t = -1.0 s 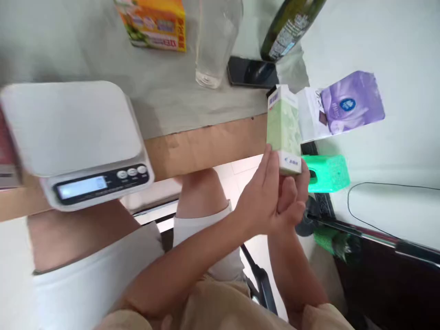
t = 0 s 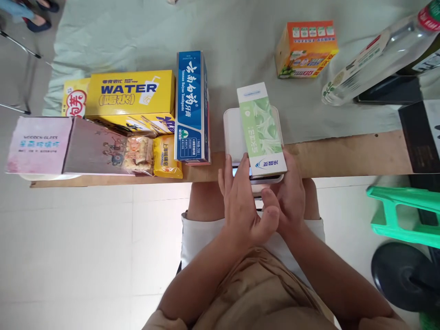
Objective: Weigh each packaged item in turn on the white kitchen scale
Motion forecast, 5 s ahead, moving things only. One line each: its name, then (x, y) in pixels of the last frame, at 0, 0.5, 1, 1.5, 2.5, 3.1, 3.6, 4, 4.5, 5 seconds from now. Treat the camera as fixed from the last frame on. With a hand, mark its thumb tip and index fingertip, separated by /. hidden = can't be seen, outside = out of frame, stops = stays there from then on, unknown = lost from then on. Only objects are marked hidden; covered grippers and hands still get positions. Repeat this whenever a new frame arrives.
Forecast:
light green and white toothpaste box: (261, 130) (256, 129) (256, 129) (256, 129) (182, 114) (186, 107) (189, 103) (183, 99) stops
black and white R&O toothpaste box: (425, 136) (425, 136) (425, 136) (425, 136) (425, 136) (425, 136) (425, 136) (425, 136) (425, 136) (439, 124)
left hand: (277, 205)/(249, 157) (225, 202)/(233, 191) (232, 195)/(237, 198) (244, 192)/(243, 157) (169, 214)/(163, 134) unknown
right hand: (260, 190)/(276, 149) (301, 190)/(301, 165) (311, 210)/(307, 187) (285, 188)/(286, 157) (172, 198)/(171, 142) unknown

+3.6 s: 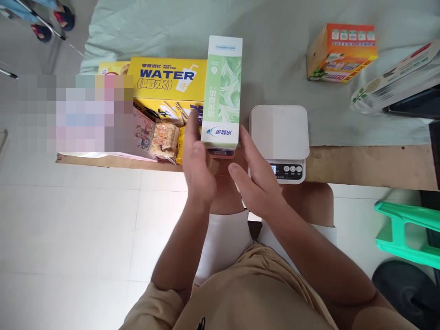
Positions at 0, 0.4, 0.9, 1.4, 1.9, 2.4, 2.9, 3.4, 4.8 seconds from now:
black and white R&O toothpaste box: outside outside outside outside outside outside (311, 120) (286, 125) (310, 116)
left hand: (191, 143)/(190, 109) (303, 219)/(310, 152) outside outside outside outside (334, 188)/(305, 136) (312, 176)/(283, 139) (285, 163)/(270, 127)
right hand: (232, 167)/(238, 123) (380, 193)/(399, 167) outside outside outside/(438, 183) (439, 208)/outside unknown

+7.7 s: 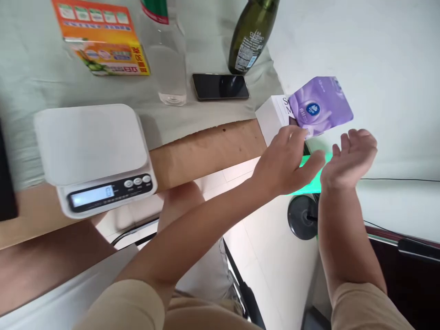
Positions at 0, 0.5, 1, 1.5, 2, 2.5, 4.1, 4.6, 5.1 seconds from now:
purple tissue pack: (320, 105) (324, 101) (157, 98) (44, 144) (55, 143) (55, 143) hidden hidden hidden
left hand: (321, 151)/(311, 139) (352, 139)/(342, 123) unknown

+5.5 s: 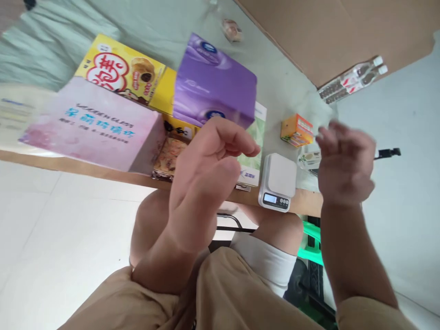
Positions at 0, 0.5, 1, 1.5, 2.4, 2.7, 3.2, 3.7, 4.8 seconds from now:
white Su-per Meal box: (343, 205) (343, 205) (343, 205) (352, 207) (307, 166) (310, 164) (310, 164) (310, 164) (329, 177)
left hand: (250, 156)/(257, 159) (371, 271)/(369, 264) (363, 228)/(353, 221) (378, 239)/(349, 207) (313, 206)/(302, 165) (303, 223)/(304, 191) (278, 200)/(273, 211) (280, 196)/(286, 200) (311, 215)/(295, 168)
right hand: (359, 175)/(345, 139) (340, 246)/(338, 241) (369, 230)/(371, 229) (362, 227)/(368, 228) (326, 200)/(324, 183) (330, 207)/(328, 191) (325, 210)/(329, 199) (322, 209)/(325, 198) (321, 206)/(316, 194)

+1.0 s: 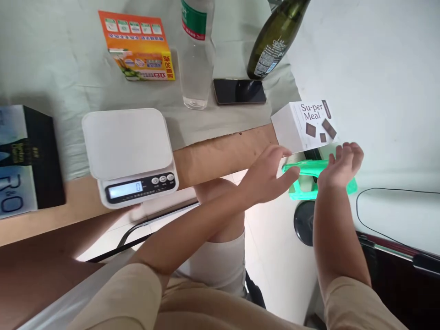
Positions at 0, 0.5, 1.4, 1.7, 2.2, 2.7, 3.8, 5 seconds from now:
white Su-per Meal box: (306, 125) (308, 130) (91, 123) (84, 118) (84, 118) (84, 118) (5, 141) outside
left hand: (297, 167)/(293, 158) (333, 171)/(294, 136) outside outside (15, 241)/(25, 262) (21, 227)/(54, 223) outside outside
right hand: (343, 150)/(348, 145) (326, 153)/(337, 149) (151, 175)/(156, 136) (180, 178)/(183, 145) (195, 181)/(193, 160) (189, 182)/(187, 160) (157, 188)/(147, 169) outside

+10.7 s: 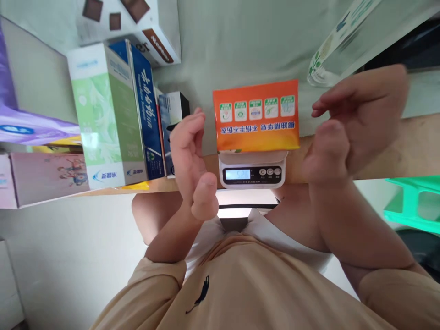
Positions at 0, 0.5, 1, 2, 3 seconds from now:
orange soap package: (256, 116) (256, 116) (254, 129) outside outside
clear plastic bottle with green label: (357, 39) (357, 39) (357, 39) (357, 39) outside
left hand: (209, 186)/(201, 122) (256, 197)/(234, 91) (176, 247)/(181, 248) (143, 290)/(146, 279) (351, 51)/(333, 47)
right hand: (272, 131)/(274, 93) (270, 136)/(278, 73) (245, 155)/(226, 105) (76, 4)/outside (439, 8)/outside

